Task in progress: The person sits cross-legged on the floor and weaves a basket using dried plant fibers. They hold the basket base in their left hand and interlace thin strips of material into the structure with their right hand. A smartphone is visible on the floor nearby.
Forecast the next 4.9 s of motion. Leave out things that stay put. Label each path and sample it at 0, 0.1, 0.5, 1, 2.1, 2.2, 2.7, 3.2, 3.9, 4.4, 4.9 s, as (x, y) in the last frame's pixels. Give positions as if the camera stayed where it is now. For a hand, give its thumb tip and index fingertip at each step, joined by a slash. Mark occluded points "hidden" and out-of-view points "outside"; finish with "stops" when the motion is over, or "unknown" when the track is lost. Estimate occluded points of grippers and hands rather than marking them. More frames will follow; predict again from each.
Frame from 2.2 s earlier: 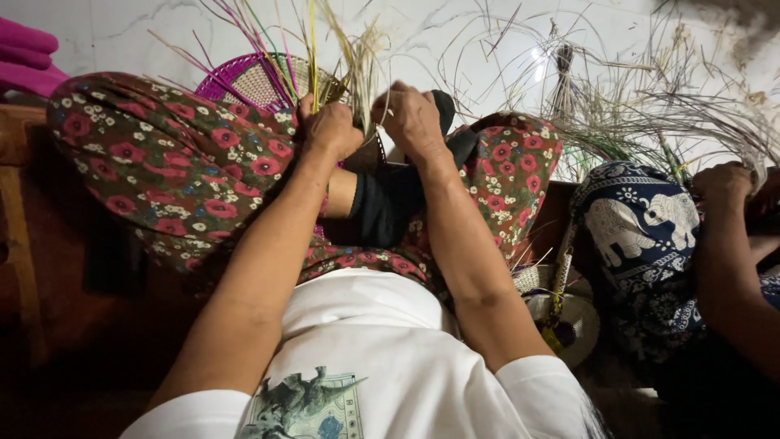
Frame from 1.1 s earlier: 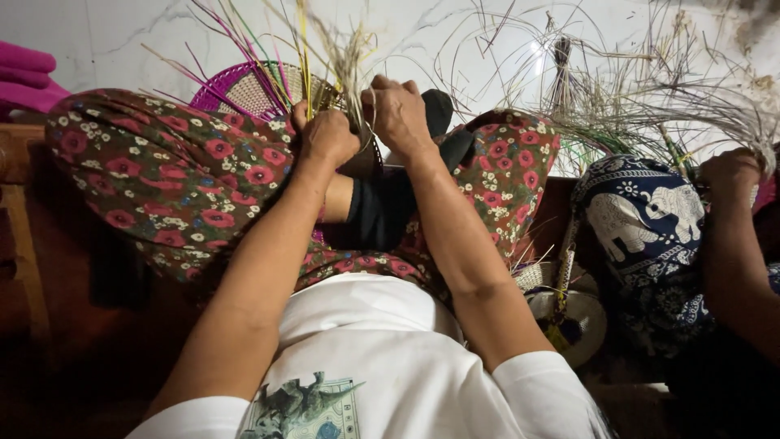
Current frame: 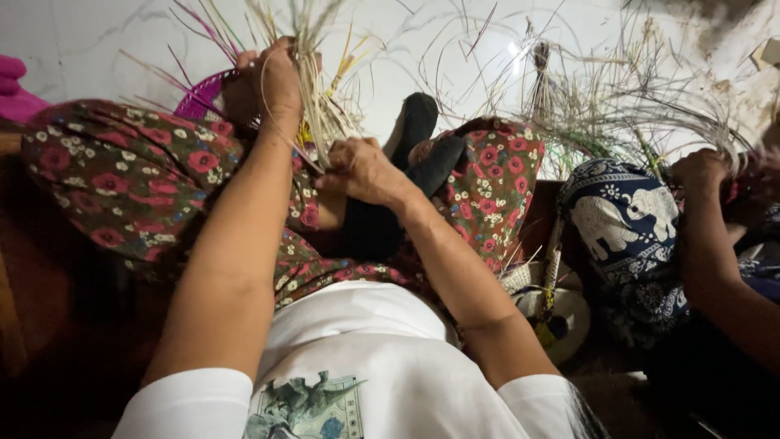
partly woven straw basket with purple trim and loose fibers: (305, 119) (305, 120) (313, 128) (322, 126) (313, 109) (312, 110) (323, 118) (306, 110) (310, 113) (299, 103) (301, 101)
left hand: (297, 41)/(296, 43) (301, 42)/(318, 50) (282, 35)/(289, 39) outside (363, 128)/(375, 117) (365, 125)/(374, 113) (347, 96)/(331, 106) (365, 122)/(364, 103) (403, 202)/(399, 169) (360, 127)/(358, 122) (364, 135)/(357, 118)
right hand: (316, 181)/(348, 176) (321, 158)/(343, 159) (396, 223)/(373, 232) (453, 292)/(420, 296) (373, 129)/(371, 130) (375, 131)/(372, 137) (373, 128)/(367, 133) (365, 119)/(373, 115) (397, 107)/(405, 117) (353, 122)/(358, 133) (342, 125)/(340, 138)

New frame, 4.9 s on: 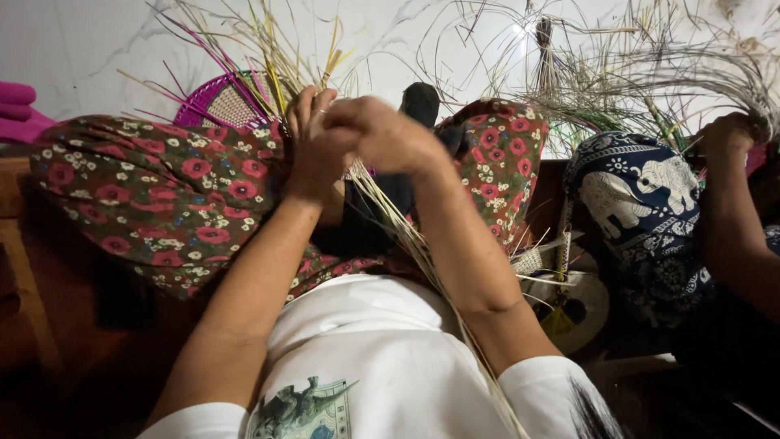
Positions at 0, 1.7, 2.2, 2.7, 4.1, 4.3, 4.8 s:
left hand: (356, 140)/(347, 125) (380, 132)/(362, 94) (342, 127)/(331, 122) (358, 139)/(345, 128) (344, 93)/(339, 114) (349, 99)/(341, 130) (308, 148)/(310, 145)
right hand: (323, 138)/(324, 150) (332, 97)/(321, 124) (353, 128)/(356, 135) (427, 66)/(432, 64) (430, 55)/(422, 54) (299, 127)/(286, 126) (346, 123)/(349, 123)

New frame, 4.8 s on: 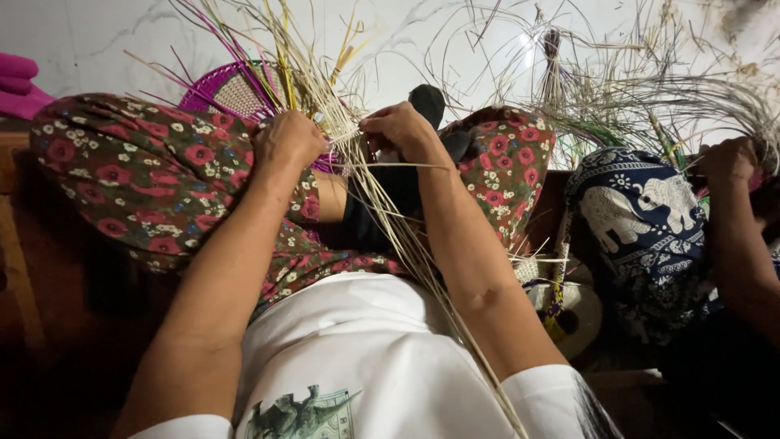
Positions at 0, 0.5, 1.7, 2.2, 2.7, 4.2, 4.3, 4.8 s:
partly woven straw basket with purple trim and loose fibers: (302, 107) (298, 105) (307, 109) (313, 115) (282, 135) (259, 107) stops
right hand: (363, 126)/(365, 125) (361, 127)/(359, 127) (367, 120)/(366, 128) (374, 131)/(374, 133) (328, 177)/(313, 161) (331, 147)/(331, 134) (330, 147)/(330, 137) (326, 135)/(332, 140)

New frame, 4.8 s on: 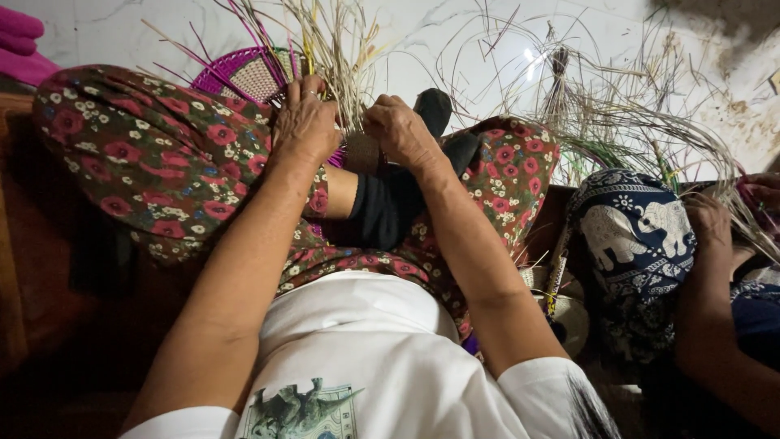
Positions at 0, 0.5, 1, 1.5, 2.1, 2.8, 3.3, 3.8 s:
left hand: (331, 134)/(335, 117) (330, 130)/(329, 116) (323, 127)/(323, 119) (338, 139)/(335, 123) (329, 123)/(334, 120) (347, 127)/(339, 121) (335, 124)/(333, 109) (343, 134)/(333, 122)
right hand: (366, 124)/(372, 130) (357, 122)/(365, 130) (356, 133)/(362, 133) (353, 123)/(364, 130) (350, 137)/(360, 136) (361, 129)/(361, 125) (360, 133)/(366, 132) (356, 120)/(361, 127)

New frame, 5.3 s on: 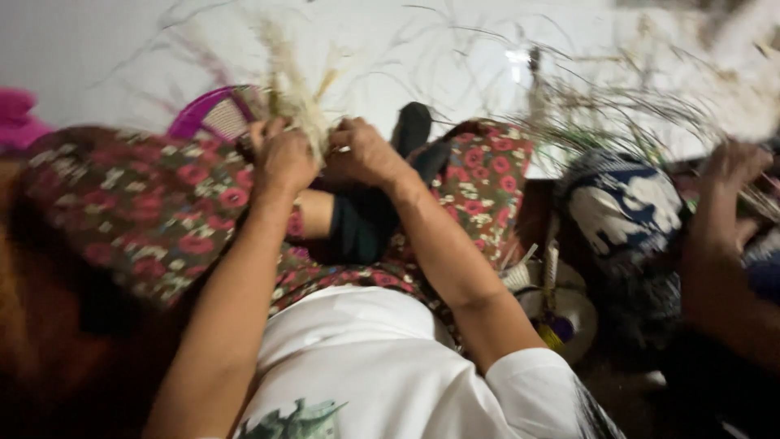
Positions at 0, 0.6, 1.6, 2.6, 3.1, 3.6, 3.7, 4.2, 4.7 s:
partly woven straw basket with purple trim and loose fibers: (278, 119) (274, 127) (283, 122) (287, 125) (289, 128) (292, 130) stops
left hand: (311, 150)/(308, 147) (302, 160)/(294, 150) (319, 156)/(305, 135) (317, 165)/(310, 145) (331, 166)/(323, 161) (326, 157)/(322, 161) (327, 163)/(320, 160) (327, 152)/(324, 157) (334, 151)/(328, 153)
right hand: (323, 157)/(324, 152) (327, 156)/(333, 152) (325, 130)/(332, 130) (332, 151)/(336, 150) (339, 142)/(346, 144) (350, 163)/(352, 159) (354, 161)/(355, 158) (346, 153)/(350, 150) (348, 138)/(351, 140)

